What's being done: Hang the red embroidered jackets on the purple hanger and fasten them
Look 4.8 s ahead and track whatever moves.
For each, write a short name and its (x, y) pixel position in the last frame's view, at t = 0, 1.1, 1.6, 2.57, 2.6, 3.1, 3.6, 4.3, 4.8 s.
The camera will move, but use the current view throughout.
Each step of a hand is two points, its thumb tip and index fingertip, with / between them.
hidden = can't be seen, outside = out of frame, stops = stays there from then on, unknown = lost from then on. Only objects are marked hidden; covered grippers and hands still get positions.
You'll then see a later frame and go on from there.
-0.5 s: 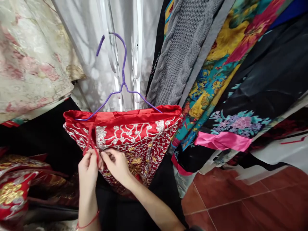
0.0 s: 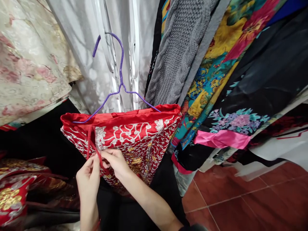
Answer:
left hand: (100, 157)/(102, 160) (102, 162)/(99, 167) (103, 166)/(100, 173) (95, 167)/(96, 162) (96, 166)/(95, 161) (98, 151)/(94, 147) (91, 161)/(88, 160) (83, 159)/(81, 160) (98, 159)/(101, 155)
right hand: (97, 151)/(101, 161) (89, 139)/(92, 145) (89, 138)/(90, 143) (96, 171)/(94, 169) (96, 172)/(94, 169) (103, 163)/(100, 163) (88, 154)/(89, 163) (106, 160)/(113, 167) (98, 152)/(99, 153)

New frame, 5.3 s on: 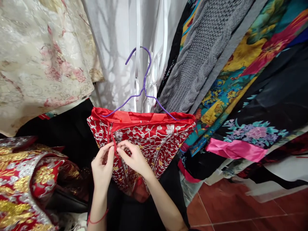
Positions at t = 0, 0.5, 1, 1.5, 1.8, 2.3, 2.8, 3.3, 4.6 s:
red embroidered skirt with waist ties: (144, 144) (146, 144) (145, 144) (146, 144) (146, 143) (146, 145) (147, 148) (142, 151) (139, 156)
left hand: (114, 149)/(114, 144) (116, 150)/(115, 145) (121, 157)/(118, 148) (114, 152)/(111, 150) (116, 141)/(116, 141) (114, 141)/(107, 136) (115, 142)/(109, 140) (87, 150)/(92, 152) (114, 125)/(115, 129)
right hand: (117, 149)/(115, 149) (117, 149)/(116, 149) (114, 147)/(119, 146) (117, 146)/(120, 147) (120, 141)/(120, 145) (118, 143)/(116, 144) (120, 147)/(115, 146) (115, 145)/(114, 146) (114, 120)/(117, 124)

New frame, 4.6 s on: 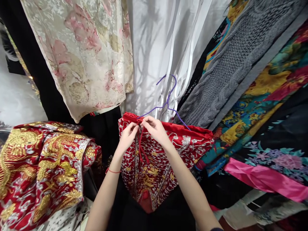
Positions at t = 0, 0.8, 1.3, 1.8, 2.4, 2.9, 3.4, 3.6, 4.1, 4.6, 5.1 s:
left hand: (139, 126)/(139, 130) (139, 138)/(138, 137) (139, 137)/(136, 136) unknown
right hand: (142, 122)/(143, 125) (141, 130)/(135, 130) (140, 132)/(136, 130) (148, 127)/(148, 129) (149, 130)/(148, 130) (150, 129)/(148, 129) (151, 129)/(149, 129) (155, 129)/(152, 130) (145, 138)/(148, 137) (136, 125)/(134, 128) (138, 122)/(136, 124)

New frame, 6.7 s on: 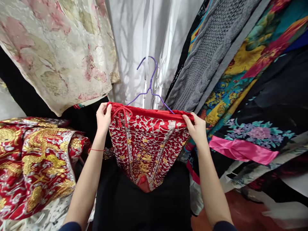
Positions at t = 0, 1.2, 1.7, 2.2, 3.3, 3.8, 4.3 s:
red and gold embroidered jacket: (38, 162) (38, 162) (28, 169) (31, 170) (147, 201) (113, 168) (100, 124)
left hand: (111, 104)/(112, 106) (104, 167)/(107, 166) unknown
right hand: (185, 114)/(185, 120) (97, 154)/(94, 141) (41, 185)/(44, 180) (38, 187)/(44, 174) (190, 170)/(187, 167) (116, 144)/(115, 145) (95, 87)/(94, 86)

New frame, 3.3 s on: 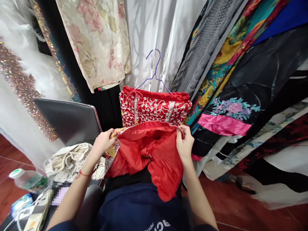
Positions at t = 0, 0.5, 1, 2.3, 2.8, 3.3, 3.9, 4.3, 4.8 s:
red and gold embroidered jacket: (147, 153) (124, 133) (115, 103) (119, 120) (128, 119) (138, 118) (127, 115) (126, 115) (116, 112)
left hand: (116, 136)/(115, 137) (108, 109)/(105, 111) (106, 96)/(105, 90) (127, 85)/(128, 83) unknown
right hand: (178, 130)/(177, 130) (126, 117)/(125, 117) (113, 73)/(112, 73) (170, 83)/(166, 84) (148, 90)/(151, 95) (150, 89)/(151, 92) (153, 95)/(157, 93) (149, 94)/(153, 95) (165, 98)/(163, 98)

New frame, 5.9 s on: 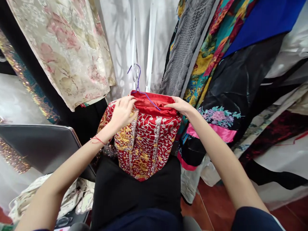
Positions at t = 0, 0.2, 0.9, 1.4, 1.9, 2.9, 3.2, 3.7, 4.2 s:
red embroidered skirt with waist ties: (147, 138) (148, 142) (155, 145) (129, 135) stops
red and gold embroidered jacket: (120, 128) (120, 125) (127, 124) (136, 123) (136, 130) (139, 132) (137, 132) (131, 130) (136, 129)
left hand: (139, 112)/(136, 100) (160, 107)/(160, 95) (161, 108)/(160, 103) (173, 123)/(171, 112) (157, 133)/(158, 133) (136, 140)/(136, 147) (144, 159)/(143, 156) (140, 150)/(142, 147) (139, 143)/(135, 146)
right hand: (163, 107)/(163, 101) (169, 110)/(162, 102) (193, 115)/(188, 116) (201, 108)/(197, 110) (168, 134)/(163, 133) (167, 130)/(170, 130) (165, 125)/(163, 112) (154, 117)/(154, 108) (151, 108)/(150, 103)

